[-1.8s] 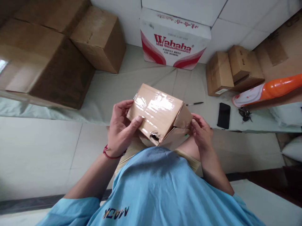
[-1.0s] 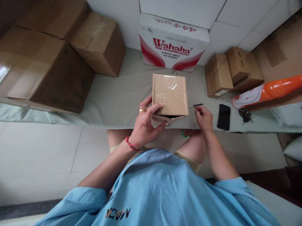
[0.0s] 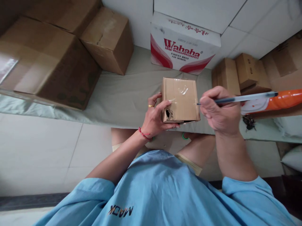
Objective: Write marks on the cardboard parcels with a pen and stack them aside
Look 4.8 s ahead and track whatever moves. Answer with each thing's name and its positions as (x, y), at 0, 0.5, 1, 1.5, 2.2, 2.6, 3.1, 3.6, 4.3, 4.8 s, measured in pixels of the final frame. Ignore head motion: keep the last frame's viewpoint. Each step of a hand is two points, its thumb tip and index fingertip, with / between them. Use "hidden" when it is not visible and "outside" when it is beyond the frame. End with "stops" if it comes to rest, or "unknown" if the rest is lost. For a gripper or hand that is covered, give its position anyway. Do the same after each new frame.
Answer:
black and clear pen: (236, 99) (198, 111) (196, 111) (190, 111) (194, 110) (195, 112) (195, 116) (236, 109) (202, 116) (202, 116)
right hand: (201, 97)/(204, 102) (178, 109)/(179, 108) (177, 107)/(176, 112) (175, 107)/(174, 112) (178, 109)/(179, 114) (178, 113)/(180, 117) (175, 117)/(177, 122) (223, 102)/(220, 101) (221, 122)/(233, 118) (219, 123)/(230, 127)

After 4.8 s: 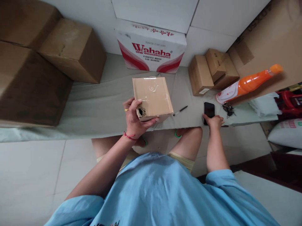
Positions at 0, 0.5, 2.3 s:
black smartphone: (209, 112) (201, 121) (166, 127)
left hand: (160, 121)/(141, 100) (156, 126)/(138, 107) unknown
right hand: (203, 115)/(215, 117) (195, 127)/(206, 124) (158, 141)/(180, 123)

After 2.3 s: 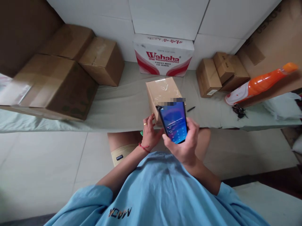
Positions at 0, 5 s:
long narrow cardboard parcel: (224, 67) (167, 134)
black smartphone: (174, 122) (218, 112)
right hand: (166, 133)/(187, 118) (191, 136)/(187, 131)

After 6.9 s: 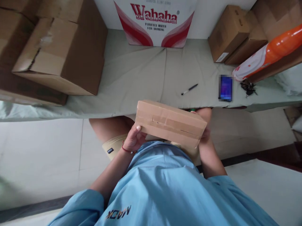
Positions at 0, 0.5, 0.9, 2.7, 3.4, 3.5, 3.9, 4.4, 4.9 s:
long narrow cardboard parcel: (171, 123) (167, 117) (162, 123) (168, 117) (167, 119) (166, 120) (171, 111) (167, 105) (167, 102)
left hand: (141, 125)/(146, 119) (142, 137)/(137, 112) (136, 131)/(132, 105) (152, 138)/(141, 109) (148, 132)/(138, 110) (147, 131)/(138, 110) (150, 116)/(135, 100) (167, 117)/(165, 101) (166, 113)/(168, 102)

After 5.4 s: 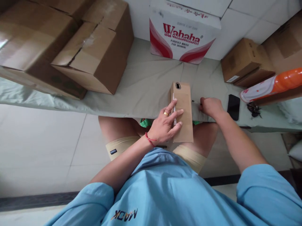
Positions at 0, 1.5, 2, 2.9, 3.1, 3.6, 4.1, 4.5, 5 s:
black and clear pen: (199, 103) (194, 76) (193, 76) (193, 75) (193, 75) (194, 75) stops
right hand: (203, 105)/(202, 104) (184, 74)/(183, 81) (183, 74)/(182, 81) (183, 74)/(183, 82) (183, 75)/(183, 83) (185, 75)/(184, 83) (189, 73)/(187, 81) stops

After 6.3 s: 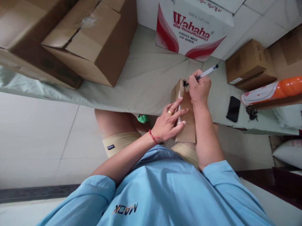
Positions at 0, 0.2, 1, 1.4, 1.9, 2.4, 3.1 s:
black and clear pen: (202, 75) (205, 75) (203, 75) (205, 75) (230, 94) (219, 102) (217, 99)
right hand: (191, 73)/(190, 83) (193, 72)/(190, 80) (192, 72)/(188, 77) (193, 72)/(189, 76) (217, 86)/(214, 86) (213, 104)/(218, 97) (224, 109)/(237, 113)

